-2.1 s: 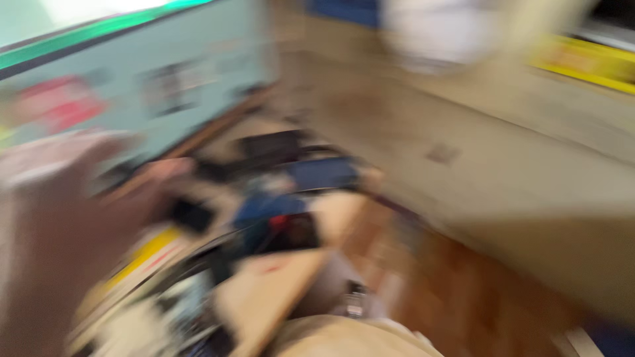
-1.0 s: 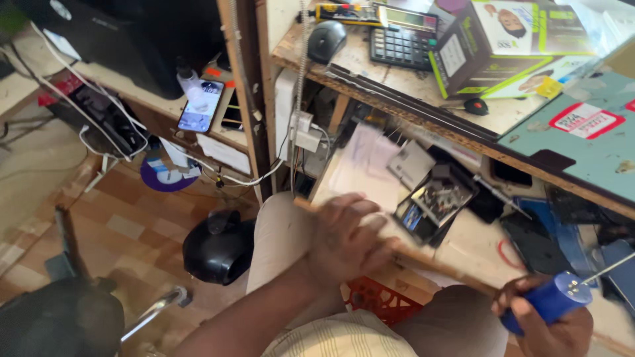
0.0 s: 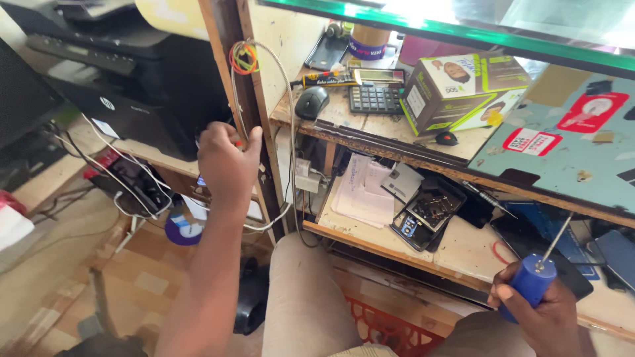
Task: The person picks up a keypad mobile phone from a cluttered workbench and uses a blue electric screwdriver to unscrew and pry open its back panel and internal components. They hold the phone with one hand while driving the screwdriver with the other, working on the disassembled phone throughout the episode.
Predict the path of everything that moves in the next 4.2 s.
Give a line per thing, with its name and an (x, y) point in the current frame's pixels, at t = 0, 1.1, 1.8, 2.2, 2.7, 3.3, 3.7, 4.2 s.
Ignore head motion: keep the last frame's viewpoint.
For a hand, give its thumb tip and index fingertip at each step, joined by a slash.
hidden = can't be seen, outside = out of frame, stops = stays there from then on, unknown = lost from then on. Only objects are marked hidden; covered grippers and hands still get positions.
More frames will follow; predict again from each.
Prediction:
blue electric screwdriver: (528, 286) (384, 352) (339, 271) (348, 273) (352, 271) (319, 263) (294, 257) (337, 258)
braided power cable with white plug: (283, 84) hidden (457, 324) (472, 330) (477, 322) (440, 292) (433, 267) (416, 286)
small black USB adapter: hidden hidden (412, 316) (402, 316) (403, 307) (404, 148) (397, 138) (390, 127)
left hand: (251, 128)/(233, 133) (404, 349)/(400, 355) (331, 245)/(346, 258) (321, 241)/(347, 254) (328, 250)/(349, 251) (297, 243)/(316, 245) (267, 242)/(293, 240) (307, 242)/(334, 240)
right hand: (503, 289)/(506, 278) outside/(425, 311) (444, 331)/(426, 324) (433, 338)/(425, 328) (435, 331)/(429, 324) (407, 153)/(403, 164) (416, 170)/(398, 169) (401, 296)/(401, 284)

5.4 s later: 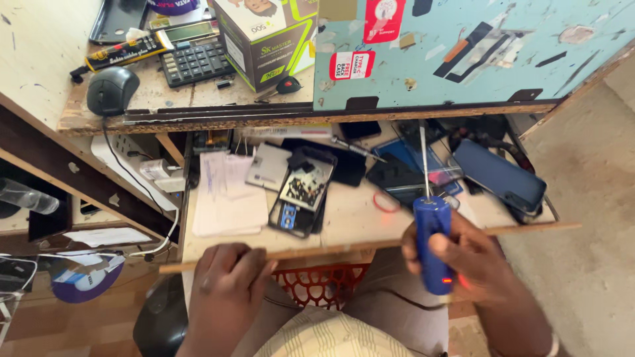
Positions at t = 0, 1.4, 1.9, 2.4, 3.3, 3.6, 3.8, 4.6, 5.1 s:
blue electric screwdriver: (434, 243) (396, 214) (405, 208) (400, 214) (380, 230) (377, 232) (379, 231) (387, 234) (377, 257)
wooden pull-out drawer: (367, 193) (374, 232) stops
braided power cable with white plug: (422, 305) (454, 290) (458, 285) (457, 290) (436, 302) (434, 303) (433, 304) (441, 307) (430, 306)
disassembled keypad phone frame: (302, 198) (302, 198) (302, 198) (302, 198) (316, 265) (318, 266) (319, 263) (309, 264) (301, 246)
metal plate covered with screws: (308, 183) (308, 183) (318, 255) (278, 237) (257, 224) (257, 224) (257, 224) hidden hidden
left hand: (272, 267)/(260, 255) (310, 230)/(291, 220) (313, 250)/(283, 238) (299, 224)/(261, 204) (340, 260)/(289, 220) (339, 259)/(290, 215) (336, 261)/(299, 215) (316, 223)/(303, 221) (292, 206)/(295, 202)
right hand: (444, 234)/(412, 227) (373, 201)/(376, 210) (390, 191)/(382, 201) (380, 195)/(375, 207) (359, 202)/(354, 216) (354, 205)/(356, 221) (353, 206)/(354, 219) (361, 209)/(361, 222) (350, 242)/(362, 253)

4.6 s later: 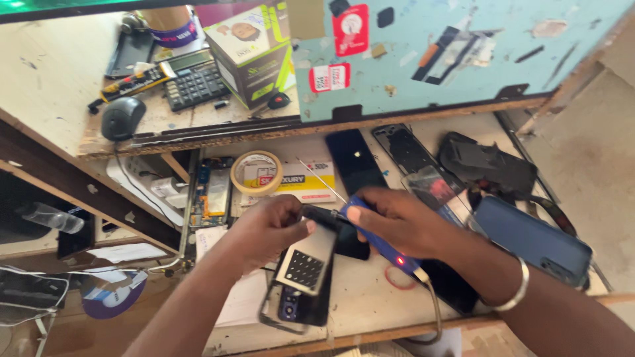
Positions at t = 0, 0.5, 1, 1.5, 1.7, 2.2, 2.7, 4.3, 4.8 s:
blue electric screwdriver: (380, 236) (370, 260) (371, 262) (369, 261) (366, 261) (366, 259) (367, 261) hidden hidden
braided power cable with white plug: (437, 307) (424, 306) (424, 307) (421, 307) (419, 306) (417, 305) (416, 305) hidden hidden
disassembled keypad phone frame: (303, 268) (294, 251) (297, 252) (299, 251) (298, 252) (298, 250) (297, 250) hidden hidden
left hand: (312, 229)/(301, 228) (286, 213)/(290, 209) (288, 217)/(291, 214) (284, 214)/(290, 213) stops
right hand: (352, 213)/(355, 226) (342, 245)/(357, 257) (340, 252)/(357, 258) (338, 248)/(351, 258) (338, 248)/(347, 256) (338, 249)/(348, 255) (338, 248)/(347, 256) (213, 234)/(227, 231) (209, 236)/(224, 233)

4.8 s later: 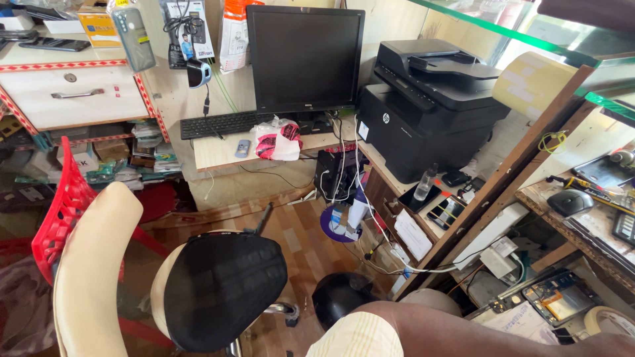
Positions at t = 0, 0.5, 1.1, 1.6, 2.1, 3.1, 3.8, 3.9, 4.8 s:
right hand: (503, 318)/(506, 329) (531, 321)/(528, 333) outside outside outside outside outside outside outside

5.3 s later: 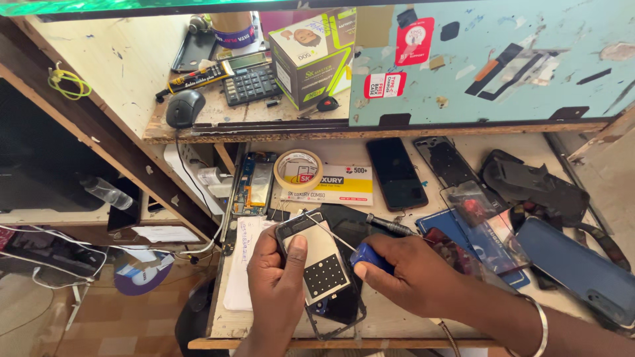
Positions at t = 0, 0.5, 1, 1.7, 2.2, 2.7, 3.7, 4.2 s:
blue electric screwdriver: (382, 270) (380, 269) (380, 269) (379, 268) (386, 259) (376, 252) (366, 243) (364, 243)
disassembled keypad phone frame: (321, 273) (322, 270) (322, 269) (321, 267) (328, 248) (316, 243) (314, 224) (312, 222)
left hand: (300, 240)/(303, 230) (300, 240)/(300, 229) (300, 240)/(300, 229) (300, 237)/(299, 224) (312, 210)/(310, 201) (307, 217)/(306, 204) (310, 204)/(308, 189) (309, 205)/(307, 187)
right hand: (359, 271)/(374, 268) (357, 267)/(371, 266) (357, 267)/(373, 270) (355, 265)/(368, 263) (360, 248)/(375, 252) (363, 257)/(372, 252) (356, 248)/(364, 238) (356, 247)/(365, 238)

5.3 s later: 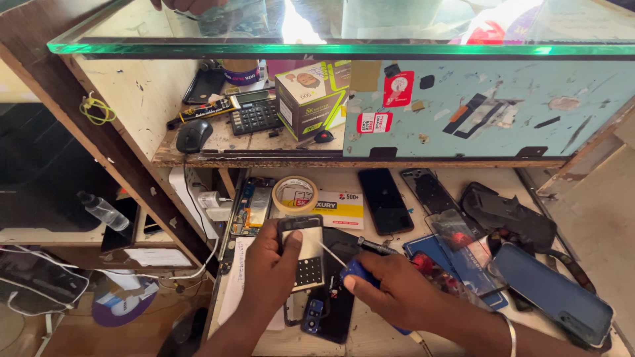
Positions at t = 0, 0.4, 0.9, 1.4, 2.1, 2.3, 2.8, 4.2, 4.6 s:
blue electric screwdriver: (369, 284) (369, 280) (369, 282) (376, 278) (395, 249) (399, 247) (366, 278) (363, 273) (366, 269)
braided power cable with white plug: (423, 345) (421, 344) (422, 347) (418, 341) (397, 328) (401, 329) (426, 348) stops
disassembled keypad phone frame: (303, 268) (316, 279) (316, 283) (314, 283) (326, 254) (323, 251) (316, 224) stops
left hand: (301, 233)/(303, 228) (314, 240)/(318, 230) (317, 246)/(324, 238) (318, 247)/(324, 238) (288, 250)/(315, 220) (303, 242)/(317, 222) (304, 241)/(312, 224) stops
right hand: (349, 281)/(363, 283) (347, 277)/(359, 279) (347, 278)/(363, 282) (353, 272)/(363, 268) (376, 243)/(381, 224) (379, 232)/(385, 223) (354, 281)/(350, 278) (350, 277)/(350, 276) (351, 271)/(351, 272)

